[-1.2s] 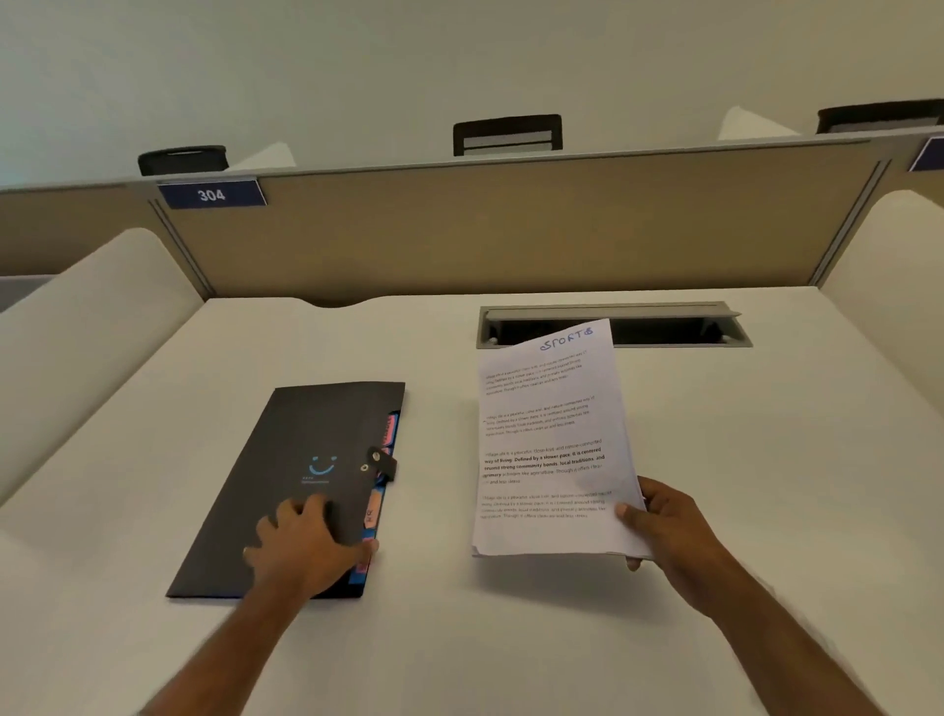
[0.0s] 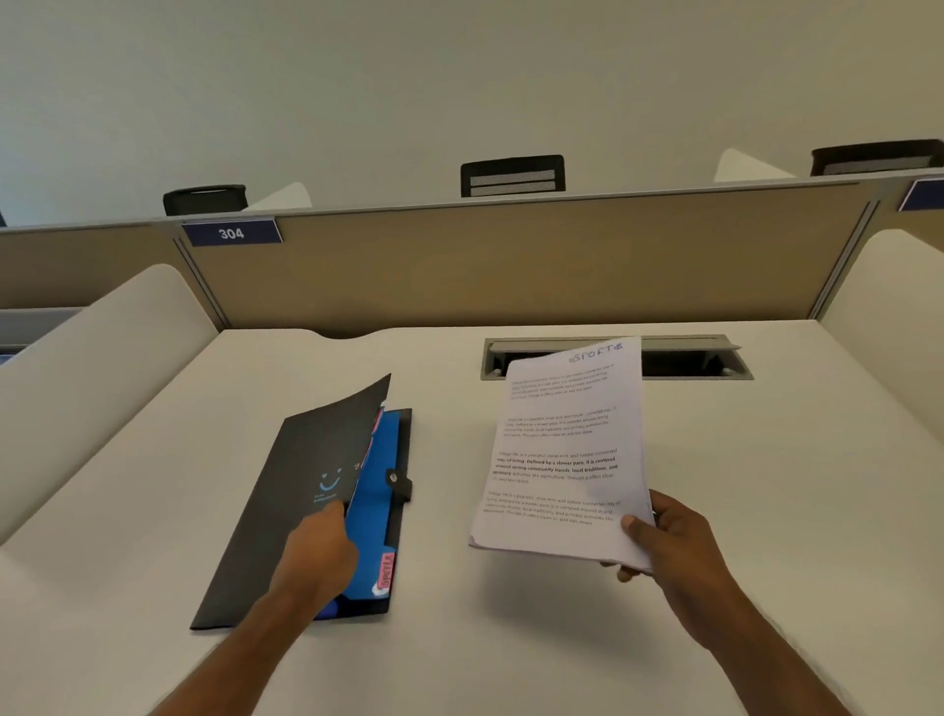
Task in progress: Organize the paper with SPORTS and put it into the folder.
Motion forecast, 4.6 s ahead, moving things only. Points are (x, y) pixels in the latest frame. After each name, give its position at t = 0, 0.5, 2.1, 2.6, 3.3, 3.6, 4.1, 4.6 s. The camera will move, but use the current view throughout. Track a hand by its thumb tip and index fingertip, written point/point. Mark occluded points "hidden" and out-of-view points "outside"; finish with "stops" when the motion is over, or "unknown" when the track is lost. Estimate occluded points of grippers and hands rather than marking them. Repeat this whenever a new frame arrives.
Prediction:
white papers marked SPORTS: (566, 452) (477, 439) (473, 433) (509, 493) hidden hidden hidden hidden
black smiley-face folder: (317, 509) (370, 495) (451, 476) (456, 501) (463, 493) (475, 494) (545, 507) (545, 508)
left hand: (346, 534)/(348, 523) (408, 502)/(414, 496) (452, 497)/(467, 489) (518, 510)/(499, 492) (447, 485)/(443, 480) (446, 492)/(431, 465) (522, 507)/(498, 472) (523, 507)/(498, 474)
right hand: (626, 520)/(612, 495) (529, 486)/(511, 476) (461, 493)/(455, 504) (529, 484)/(542, 469) (565, 498)/(570, 471) (589, 492)/(590, 463) (618, 514)/(608, 486) (615, 517)/(606, 493)

